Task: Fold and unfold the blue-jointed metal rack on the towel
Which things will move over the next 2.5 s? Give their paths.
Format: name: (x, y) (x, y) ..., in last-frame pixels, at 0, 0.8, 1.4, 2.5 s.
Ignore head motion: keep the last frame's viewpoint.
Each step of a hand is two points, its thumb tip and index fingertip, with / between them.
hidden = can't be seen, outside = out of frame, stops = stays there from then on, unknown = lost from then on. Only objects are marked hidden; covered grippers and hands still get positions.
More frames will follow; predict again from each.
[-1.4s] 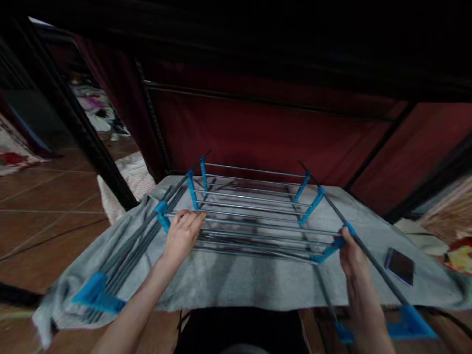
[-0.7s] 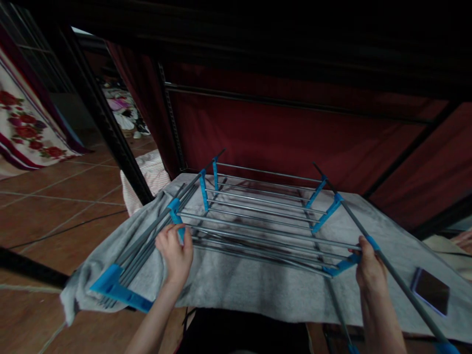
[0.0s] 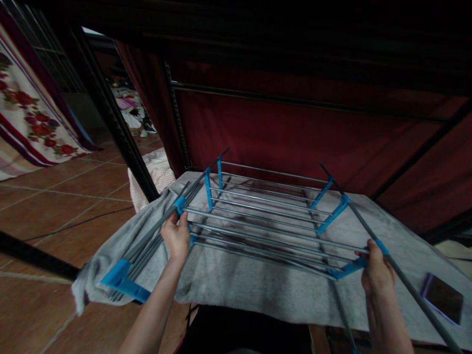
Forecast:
left hand: (185, 213)/(185, 215) (189, 207)/(184, 206) (185, 210)/(185, 209) (188, 209)/(184, 203)

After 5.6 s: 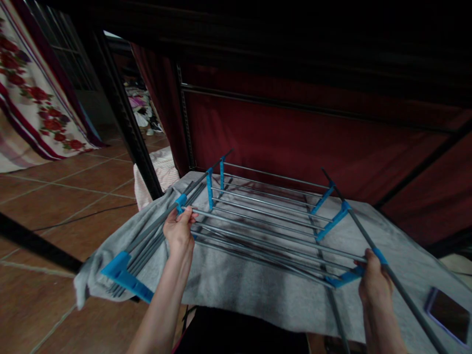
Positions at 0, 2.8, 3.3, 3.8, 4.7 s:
silver metal rod: hidden hidden hidden (255, 254) (275, 282)
left hand: (193, 208)/(185, 207) (197, 208)/(189, 209) (191, 218)/(180, 211) unknown
right hand: (365, 252)/(362, 258) (376, 253)/(366, 258) (332, 298)/(333, 289) (300, 267)/(298, 268) (306, 308)/(303, 308)

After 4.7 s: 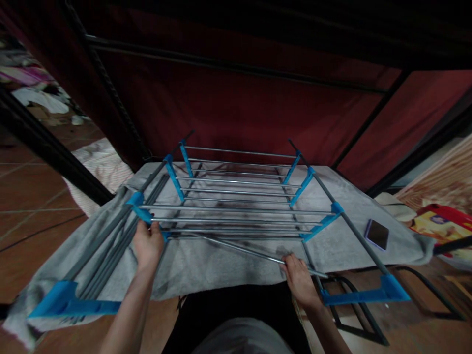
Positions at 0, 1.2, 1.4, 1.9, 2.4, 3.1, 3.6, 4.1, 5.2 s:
metal rack with blue joints: (237, 205) (242, 196) (242, 196) (242, 196) (245, 195) (247, 195) (247, 196) (244, 201) (235, 203)
silver metal rod: (254, 253) (214, 212) (220, 190) (228, 179) (230, 178) (230, 178) (230, 178) (228, 175) (240, 173)
left hand: (159, 224)/(155, 224) (208, 221)/(209, 211) (219, 196)/(219, 188) (222, 183)/(222, 178) (222, 181)/(222, 177) (221, 178)/(219, 176) (222, 177)/(221, 175) (224, 174)/(225, 174) (179, 166)/(175, 165)
right hand: (283, 266)/(281, 266) (320, 198)/(318, 185) (353, 194)/(347, 183) (324, 175)/(319, 173) (312, 179)/(306, 173) (311, 176)/(306, 171) (312, 178)/(305, 172) (294, 181)/(290, 169) (255, 175)/(253, 177)

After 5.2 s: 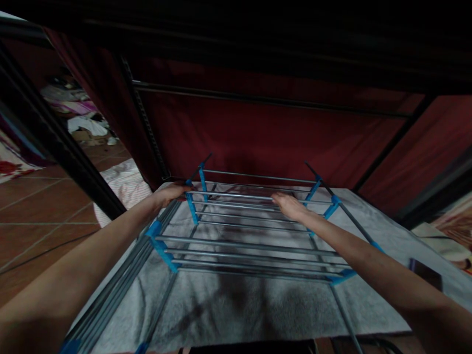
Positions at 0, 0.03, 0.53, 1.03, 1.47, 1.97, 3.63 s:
right hand: (274, 201)/(272, 203) (275, 201)/(272, 203) (274, 202)/(271, 203) (275, 201)/(272, 201) (225, 199)/(222, 194) (219, 196)/(216, 192) (206, 193)/(203, 193)

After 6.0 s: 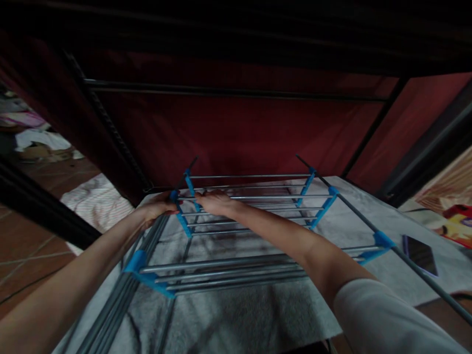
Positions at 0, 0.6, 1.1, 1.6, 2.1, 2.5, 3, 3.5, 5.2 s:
metal rack with blue joints: (247, 232) (249, 232) (250, 232) (250, 232) (250, 232) (250, 232) (256, 231) (261, 232) (269, 228)
left hand: (183, 209)/(183, 195) (180, 194)/(183, 195) stops
right hand: (199, 203)/(197, 201) (198, 206)/(197, 200) (197, 206)/(197, 202) (197, 205)/(196, 204) (196, 205)/(197, 204) (196, 205)/(196, 202) (234, 232)/(231, 237) (350, 181)/(343, 181) (335, 200)/(327, 195)

